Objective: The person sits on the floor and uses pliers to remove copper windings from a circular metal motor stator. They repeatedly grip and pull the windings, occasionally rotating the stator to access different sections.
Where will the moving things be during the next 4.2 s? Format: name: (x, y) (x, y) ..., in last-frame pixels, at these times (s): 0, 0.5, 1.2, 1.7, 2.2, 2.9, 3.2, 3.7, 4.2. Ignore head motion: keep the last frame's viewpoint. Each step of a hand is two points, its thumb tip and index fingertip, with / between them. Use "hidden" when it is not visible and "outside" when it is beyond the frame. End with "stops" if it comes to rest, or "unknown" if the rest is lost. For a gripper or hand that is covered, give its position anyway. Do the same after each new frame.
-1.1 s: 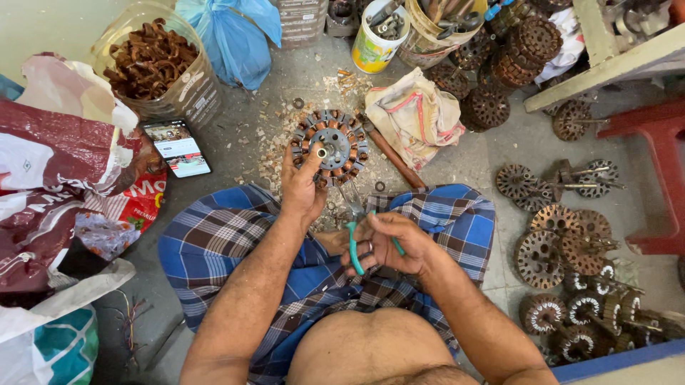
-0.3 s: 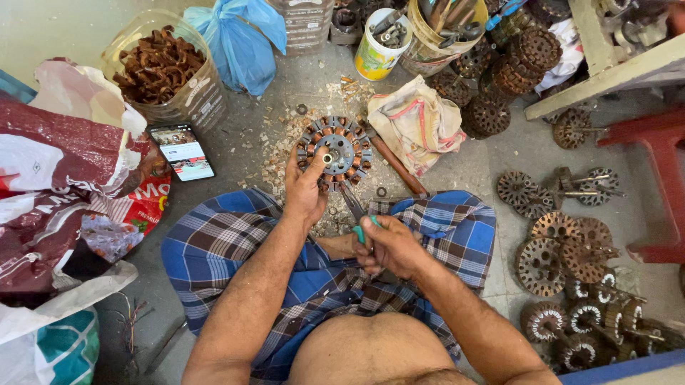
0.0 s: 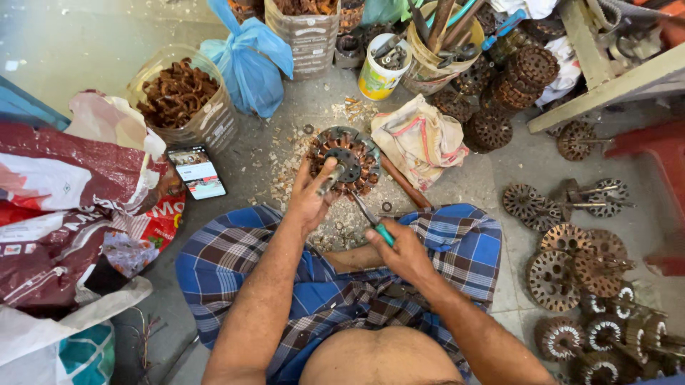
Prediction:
copper-wound motor stator: (344, 160) (349, 164) (343, 169) (344, 174) (342, 169) (332, 191) (328, 185) (328, 191) (330, 209)
teal-handled needle-nose pliers: (375, 222) (410, 194) (414, 196) (403, 210) (393, 204) (395, 218) (383, 182) (337, 201) (351, 201)
left hand: (327, 162)/(323, 144) (313, 163)/(317, 141) (363, 208)/(308, 135) (367, 207)/(318, 139) (369, 202)/(317, 135) (349, 204)/(318, 149) (350, 190)/(312, 154) (359, 219)/(349, 178) (341, 216)/(336, 203)
right hand: (369, 233)/(381, 243) (405, 207)/(415, 198) (415, 217)/(418, 204) (402, 226)/(414, 220) (388, 221)/(397, 218) (410, 209)/(401, 233) (377, 192)/(375, 200) (333, 219)/(341, 219) (347, 219)/(358, 218)

